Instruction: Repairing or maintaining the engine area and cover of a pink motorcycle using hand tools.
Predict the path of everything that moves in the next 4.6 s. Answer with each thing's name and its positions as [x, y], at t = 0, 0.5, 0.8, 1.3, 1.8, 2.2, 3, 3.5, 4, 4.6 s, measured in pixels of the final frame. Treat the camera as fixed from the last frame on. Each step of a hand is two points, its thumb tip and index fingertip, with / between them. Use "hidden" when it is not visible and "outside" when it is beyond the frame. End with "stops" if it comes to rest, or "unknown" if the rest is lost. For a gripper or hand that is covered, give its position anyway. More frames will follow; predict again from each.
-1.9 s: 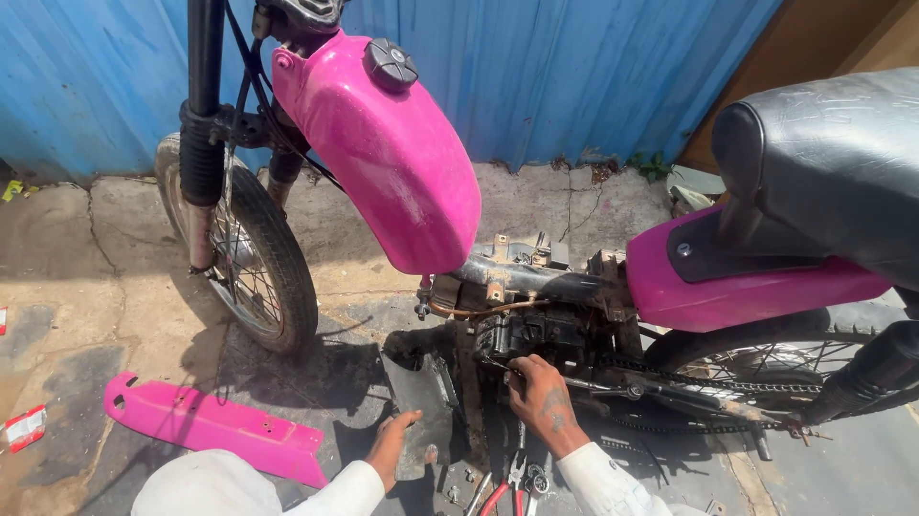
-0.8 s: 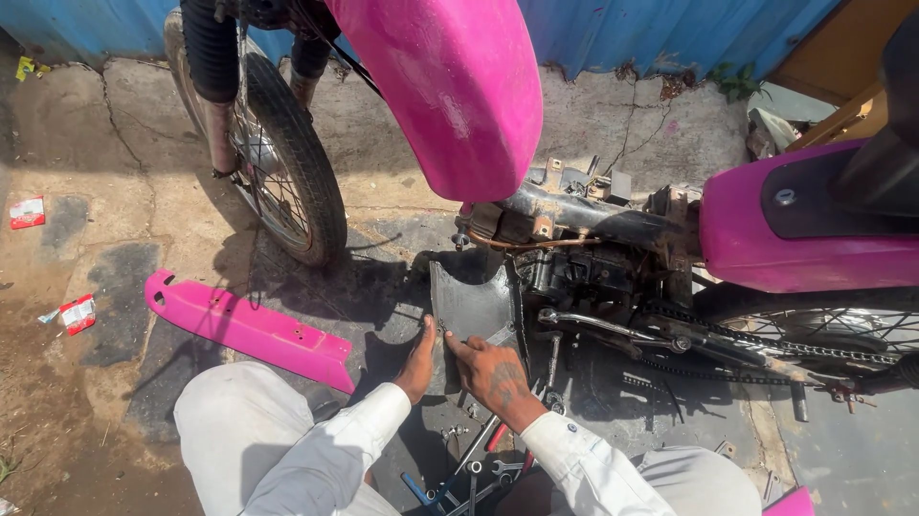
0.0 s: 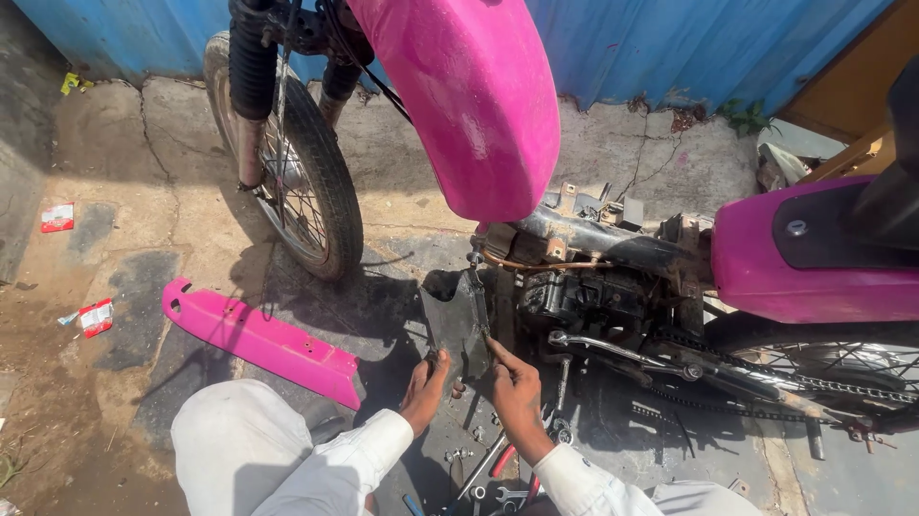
dark metal engine cover: [455, 321] [451, 330] [460, 338] [459, 339] [456, 362] [460, 340] [468, 351] [455, 346] [454, 337] [459, 328]
thin metal scraper blade: [484, 331] [504, 345] [479, 382] [516, 376] [506, 371] [506, 368] [471, 367] [500, 360] [463, 373] [486, 370]
left hand: [443, 354]/[451, 367] [464, 387]/[438, 337] [465, 402]/[442, 338] [439, 396]/[422, 332] [431, 412]/[432, 343] [433, 376]/[430, 341] [452, 384]/[446, 350] [436, 386]/[446, 352] [420, 371]/[446, 329] [418, 363]/[449, 327]
right hand: [501, 365]/[493, 338] [508, 372]/[504, 355] [487, 387]/[493, 375] [524, 394]/[530, 378] [512, 389]/[517, 378] [513, 382]/[511, 369] [480, 404]/[474, 370] [501, 387]/[503, 363] [475, 395]/[472, 371] [497, 388]/[495, 369]

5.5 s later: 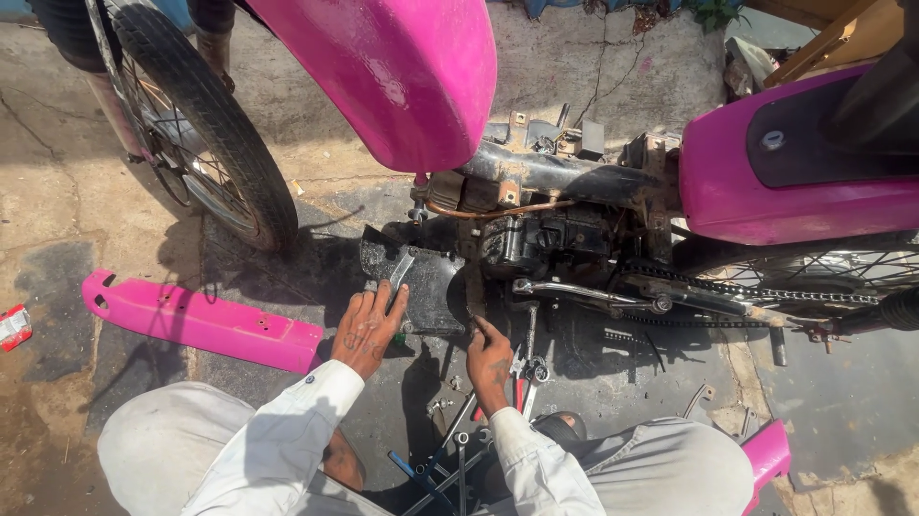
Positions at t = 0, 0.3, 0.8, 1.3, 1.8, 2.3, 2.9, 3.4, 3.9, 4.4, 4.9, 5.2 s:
dark metal engine cover: [418, 285] [389, 295] [407, 341] [418, 342] [411, 340] [406, 294] [418, 291] [417, 291] [408, 300] [414, 306] stops
thin metal scraper blade: [472, 315] [474, 304] [435, 300] [456, 299] [450, 306] [435, 310] [450, 308] [442, 308] [442, 306] [459, 303] [407, 312] [417, 309]
left hand: [372, 324]/[401, 282] [374, 320]/[367, 301] [390, 344]/[391, 345] [393, 354]/[385, 338] [391, 355]/[382, 333] [392, 349]/[386, 260] [399, 311]/[383, 271] [409, 313]/[352, 257] [388, 299]/[356, 287] [384, 333]/[395, 307] [397, 322]/[396, 308] [395, 326]/[397, 310]
right hand: [476, 330]/[475, 315] [479, 318]/[476, 306] [449, 325]/[442, 297] [466, 318]/[464, 301] [466, 319]/[461, 301] [449, 324]/[445, 306] [452, 322]/[462, 310] [446, 322]/[447, 312] [443, 322]/[443, 311] [456, 322]/[462, 306] [418, 334]/[414, 315] [424, 332]/[423, 310]

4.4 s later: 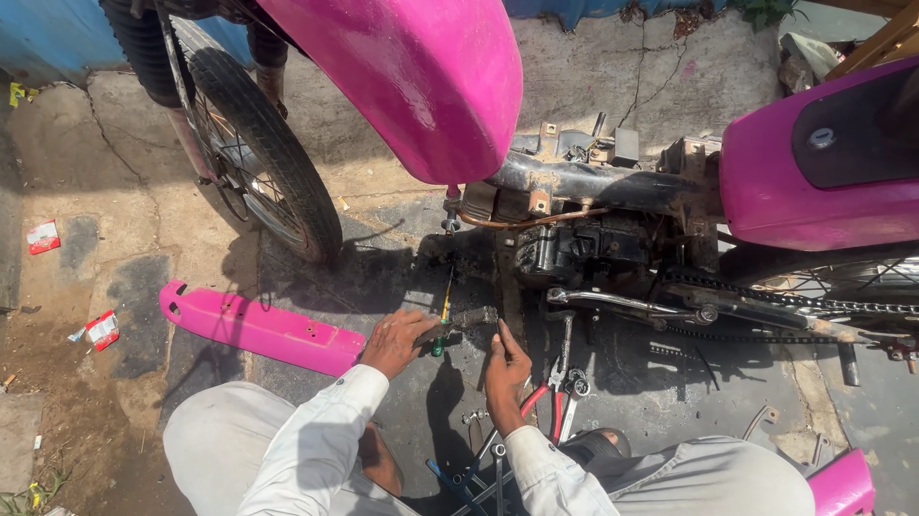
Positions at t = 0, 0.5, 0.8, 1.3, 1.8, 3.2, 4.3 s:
thin metal scraper blade: [498, 318] [446, 326] [456, 324] [460, 322] [460, 324] [462, 323] [462, 317]
left hand: [425, 347]/[435, 321] [437, 336]/[436, 323] [434, 340]/[436, 324] [425, 343]/[438, 321] [426, 345]/[434, 325] [424, 342]/[435, 322] [439, 329]/[429, 324]
right hand: [495, 338]/[501, 322] [457, 349]/[453, 330] [462, 346]/[462, 324] [464, 340]/[462, 321] [472, 335]/[471, 320] [462, 340]/[462, 322] [470, 340]/[471, 321]

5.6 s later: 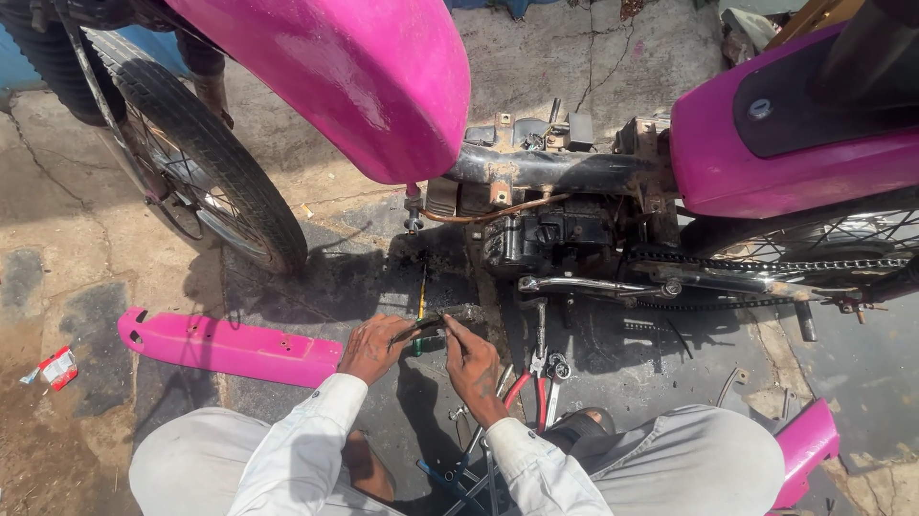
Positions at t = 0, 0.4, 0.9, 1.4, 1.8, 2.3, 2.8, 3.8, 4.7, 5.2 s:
thin metal scraper blade: [442, 315] [441, 317] [467, 312] [461, 316] [462, 316] [454, 316] [458, 315] [455, 312] [459, 312] [472, 313]
left hand: [413, 334]/[411, 325] [411, 334]/[411, 326] [416, 329]/[407, 326] [416, 327]/[411, 323] [414, 319]/[402, 326] [423, 332]/[409, 329] [410, 339]/[412, 327] [394, 347]/[407, 322] [393, 340]/[406, 322] [392, 336]/[401, 322]
right hand: [456, 330]/[455, 312] [446, 336]/[445, 317] [469, 332]/[469, 316] [455, 338]/[454, 316] [459, 339]/[460, 318] [454, 343]/[456, 314] [465, 334]/[464, 314] [460, 332]/[460, 313] [464, 331]/[464, 311] [475, 325]/[476, 312]

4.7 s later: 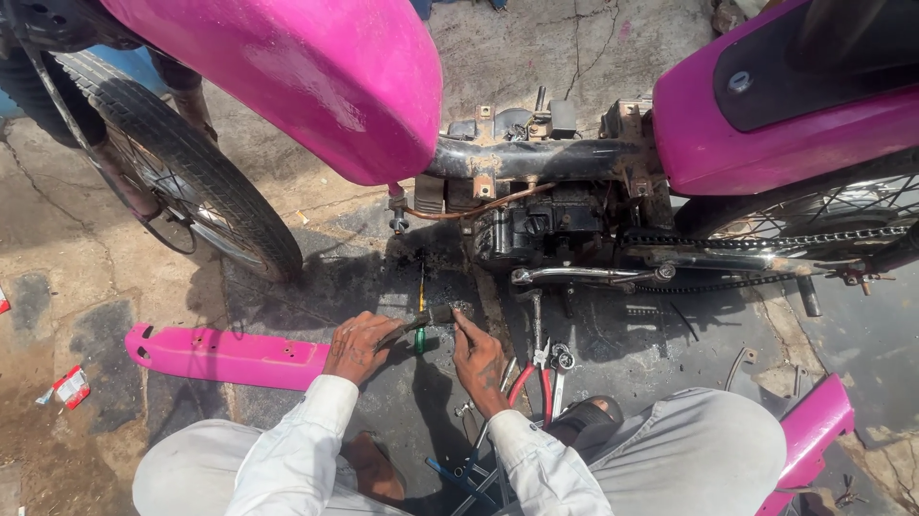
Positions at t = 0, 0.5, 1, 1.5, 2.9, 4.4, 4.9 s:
left hand: [390, 342]/[401, 323] [388, 337]/[396, 323] [387, 342]/[396, 324] [389, 348]/[401, 322] [386, 345]/[396, 324] [393, 323]/[383, 328] [389, 324]/[353, 319]

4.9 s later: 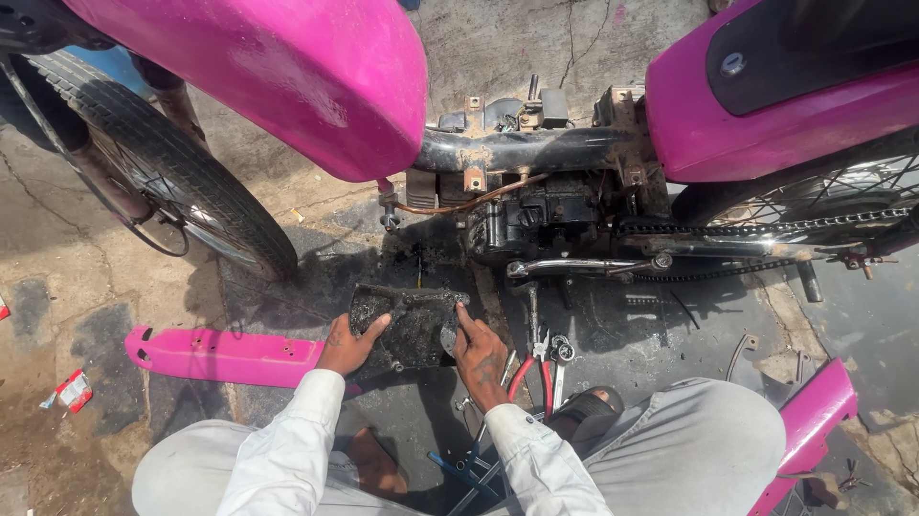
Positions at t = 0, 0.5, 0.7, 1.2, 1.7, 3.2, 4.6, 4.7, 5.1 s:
dark metal engine cover: [411, 325] [410, 331] [412, 332] [411, 323] [410, 326] [407, 337] [398, 343] stops
right hand: [462, 327]/[458, 303] [470, 330]/[467, 304] [470, 330]/[467, 306] [469, 328]/[465, 306] [465, 338]/[456, 310] [476, 338]/[468, 312] [551, 287]/[553, 280] [548, 290]/[553, 282] [542, 289]/[547, 290]

